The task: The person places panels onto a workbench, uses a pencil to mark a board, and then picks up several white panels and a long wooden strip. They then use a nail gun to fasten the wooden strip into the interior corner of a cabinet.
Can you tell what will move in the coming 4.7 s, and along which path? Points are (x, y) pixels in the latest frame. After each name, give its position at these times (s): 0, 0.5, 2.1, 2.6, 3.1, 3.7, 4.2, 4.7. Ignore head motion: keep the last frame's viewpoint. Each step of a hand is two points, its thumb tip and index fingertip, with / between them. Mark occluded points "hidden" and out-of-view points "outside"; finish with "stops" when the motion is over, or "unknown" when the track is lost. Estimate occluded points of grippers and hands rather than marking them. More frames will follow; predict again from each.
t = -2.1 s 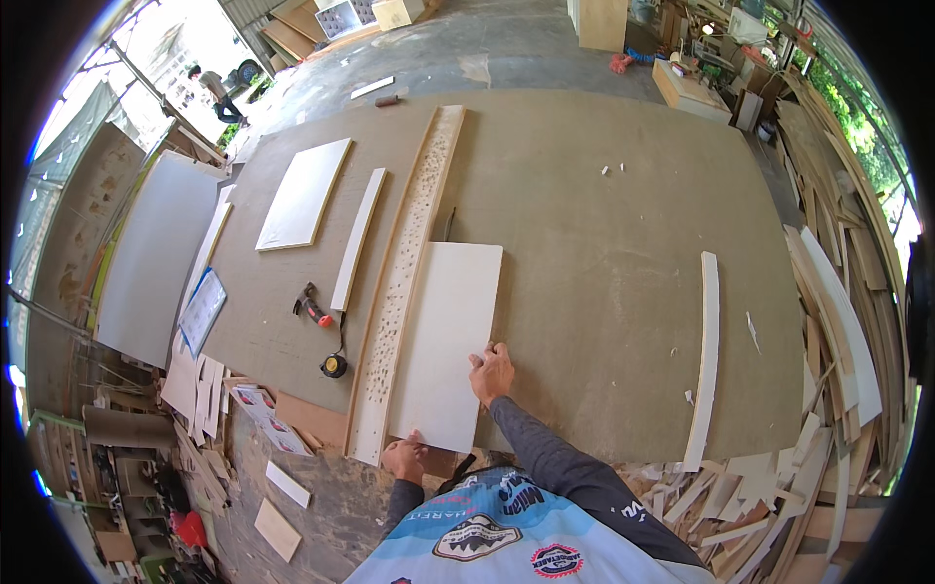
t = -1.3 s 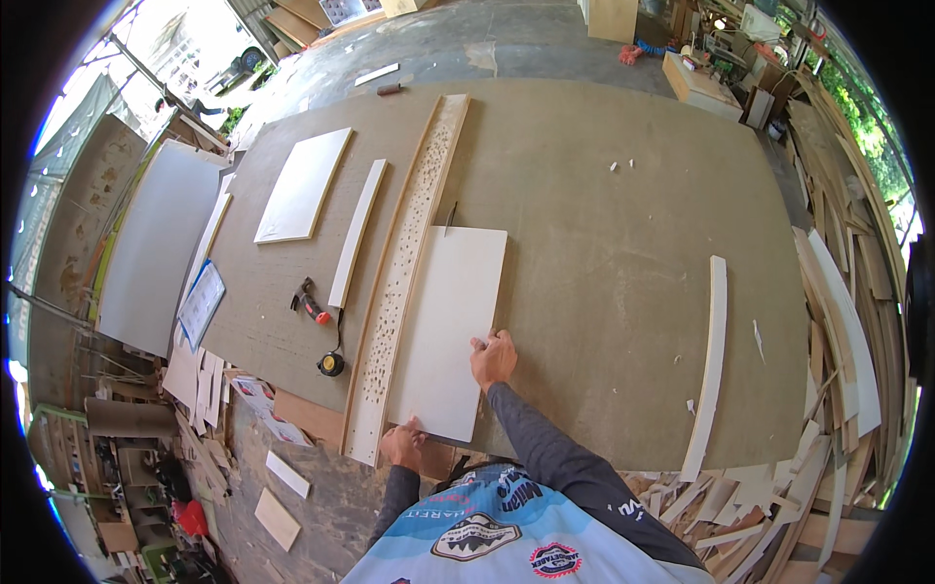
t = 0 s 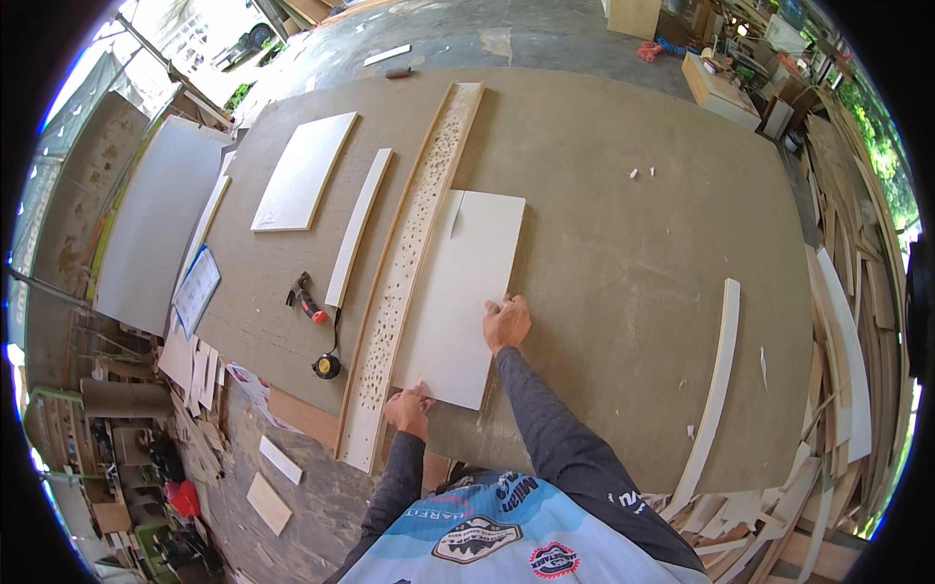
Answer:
white laminated panel: (465, 296) (468, 279) (487, 227) (482, 222) (487, 206) (490, 190) (494, 184) (500, 176)
left hand: (418, 383)/(415, 389) (423, 364)/(421, 371) (424, 312)/(417, 303) (417, 310)/(425, 281) (420, 289)/(429, 263) (426, 269)/(436, 243) (429, 259)/(438, 233) (434, 253)/(442, 226)
right hand: (489, 304)/(500, 306) (496, 284)/(506, 288) (481, 322)/(485, 296) (481, 313)/(483, 290) (487, 290)/(490, 268) (492, 269)/(495, 248) (493, 262)/(497, 239) (494, 255)/(499, 231)

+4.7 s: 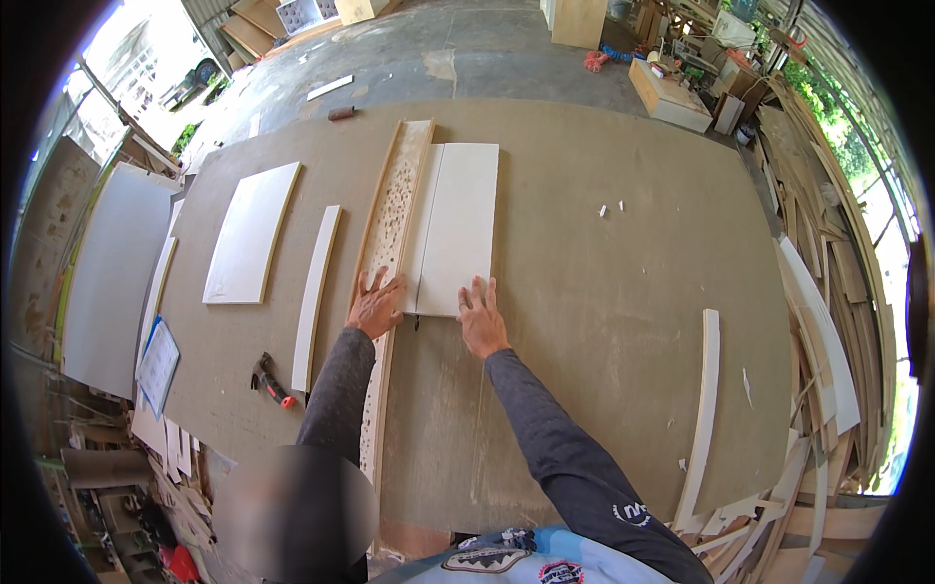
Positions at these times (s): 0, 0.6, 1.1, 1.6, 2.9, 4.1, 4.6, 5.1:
white laminated panel: (459, 228) (498, 202) (499, 202) (501, 202) (526, 367) (412, 462) (414, 439) (417, 422)
narrow white strip: (424, 229) (426, 203) (429, 181) (375, 170) (298, 282) stops
left hand: (397, 319)/(402, 288) (401, 286)/(405, 262) (425, 234)/(408, 213) (338, 224)/(327, 219) (496, 472)/(473, 447) (372, 544)/(376, 540) (399, 526)/(403, 530) (399, 510)/(404, 517)
right hand: (461, 315)/(464, 288) (532, 278)/(540, 252) (534, 280)/(546, 252) (531, 280)/(544, 251) (510, 444)/(560, 421) (438, 463)/(446, 450) (438, 432)/(445, 431) (439, 407)/(452, 411)

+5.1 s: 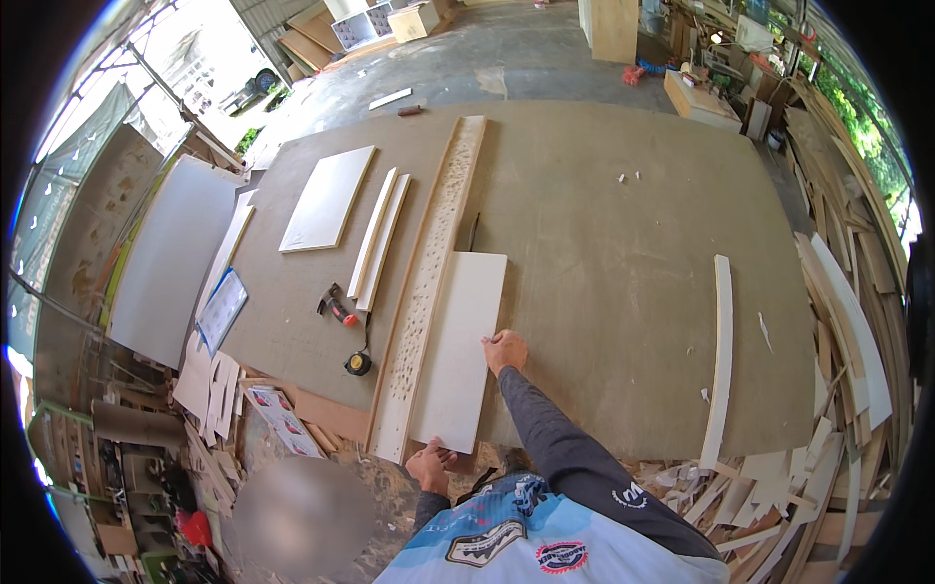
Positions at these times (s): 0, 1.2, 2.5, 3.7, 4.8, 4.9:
white laminated panel: (462, 350) (462, 334) (469, 300) (483, 256) (483, 239) (484, 235)
left hand: (434, 438)/(438, 447) (433, 422)/(437, 430) (442, 386)/(445, 393) (459, 329)/(462, 338) (438, 322)/(442, 303) (439, 317)/(443, 298)
right hand: (483, 339)/(494, 344) (483, 320)/(496, 324) (491, 286)/(503, 291) (494, 277)/(507, 262) (490, 320)/(488, 301) (491, 316)/(489, 297)

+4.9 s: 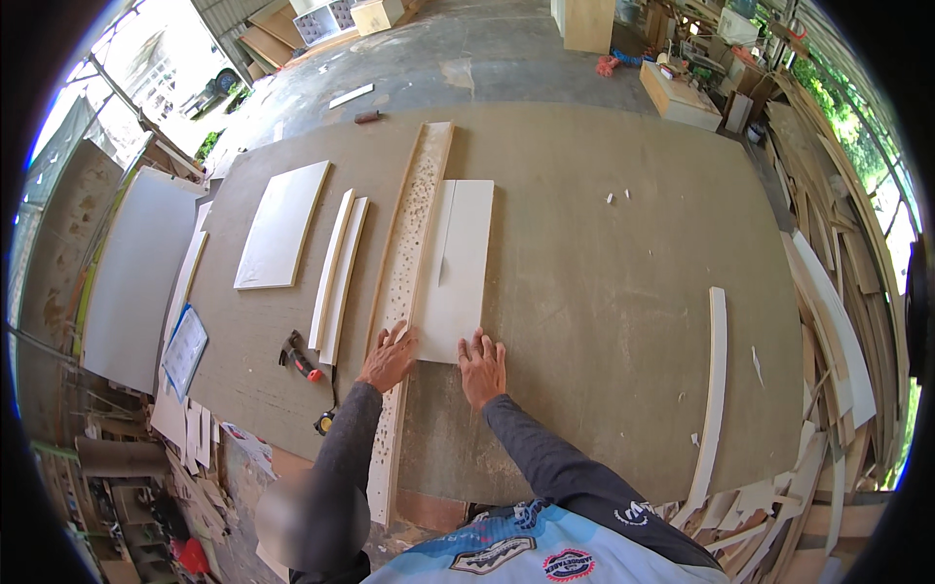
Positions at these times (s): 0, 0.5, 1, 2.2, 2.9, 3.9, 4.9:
white laminated panel: (456, 269) (458, 250) (462, 232) (494, 196) (515, 186) (509, 183) (474, 434)
narrow white strip: hidden hidden hidden (447, 206) (456, 169) (338, 246) (338, 247)
left hand: (411, 362)/(415, 341) (412, 339)/(416, 318) (415, 317)/(421, 294) (423, 284)/(428, 262) (450, 216)/(438, 205) (314, 354)/(303, 340) (441, 534)/(415, 519)
right hand: (468, 360)/(464, 338) (468, 335)/(467, 314) (470, 309)/(470, 293) (511, 271)/(515, 249) (529, 254)/(549, 232) (508, 257)/(539, 223) (496, 427)/(487, 434)

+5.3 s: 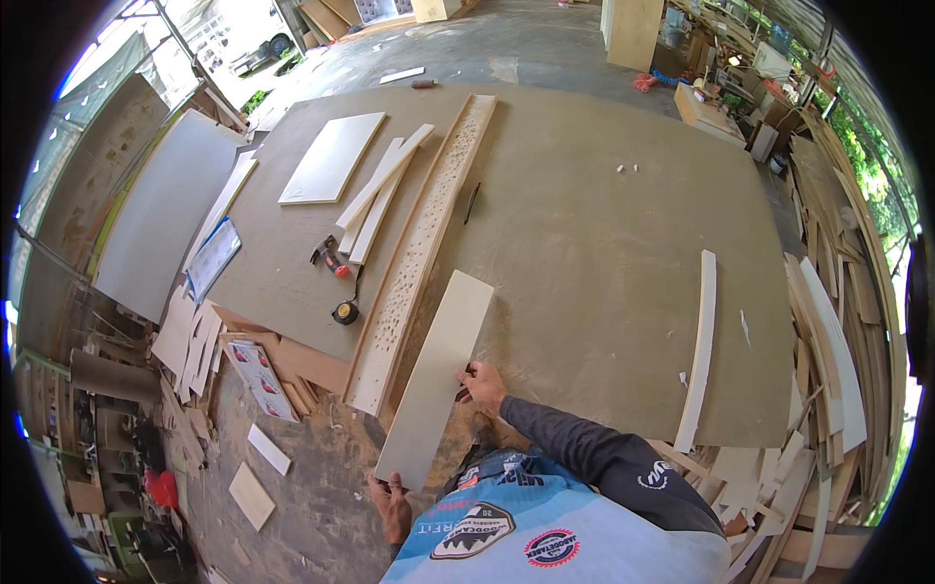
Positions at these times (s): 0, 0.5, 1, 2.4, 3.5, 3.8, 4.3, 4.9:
white laminated panel: (437, 380) (424, 361) (428, 345) (439, 304) (446, 285) (449, 272) (457, 254) (456, 252)
left hand: (392, 473)/(386, 467) (391, 447)/(393, 442) (396, 436)/(400, 439) (404, 395)/(405, 401) (411, 373)/(411, 378) (415, 358)/(415, 363) (423, 336)/(426, 338) (421, 338)/(426, 335)
right hand: (456, 371)/(458, 374) (442, 350)/(452, 347) (448, 327)/(455, 330) (461, 284)/(467, 290) (455, 300)/(462, 304) (459, 286)/(467, 290) (465, 265)/(474, 269) (458, 296)/(464, 300)

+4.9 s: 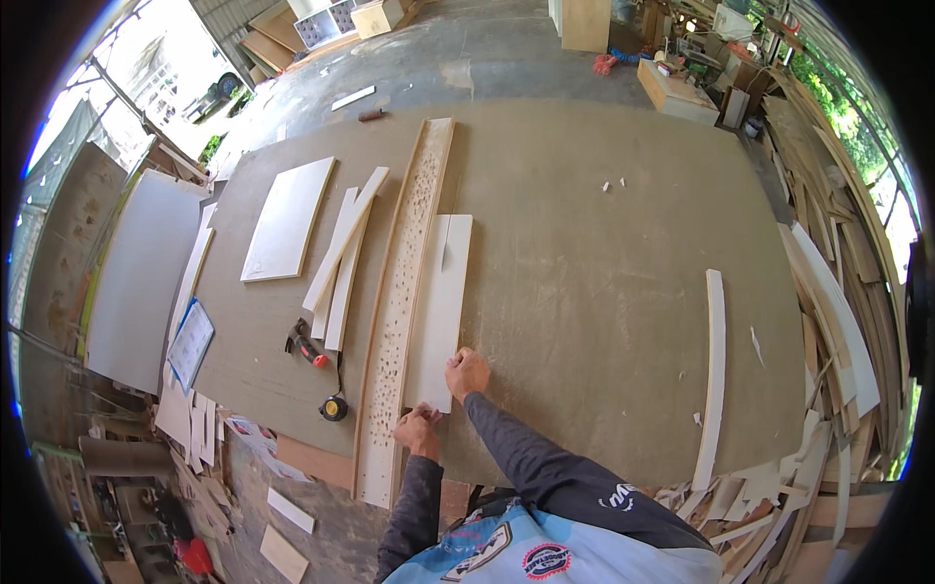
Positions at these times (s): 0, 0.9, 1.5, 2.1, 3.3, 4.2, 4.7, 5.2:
white laminated panel: (438, 312) (442, 282) (443, 279) (446, 278) (446, 256) (448, 249) (449, 239) (452, 229)
left hand: (418, 410)/(423, 407) (424, 374)/(428, 373) (415, 371)/(407, 357) (411, 377)/(415, 347) (412, 349)/(416, 321) (413, 338)/(417, 314) (415, 330)/(418, 304) (416, 318)/(419, 291)
right hand: (449, 360)/(456, 364) (451, 324)/(461, 326) (447, 374)/(448, 349) (455, 373)/(450, 348) (454, 346)/(452, 321) (462, 337)/(458, 315) (464, 326)/(459, 303) (465, 317)/(461, 293)

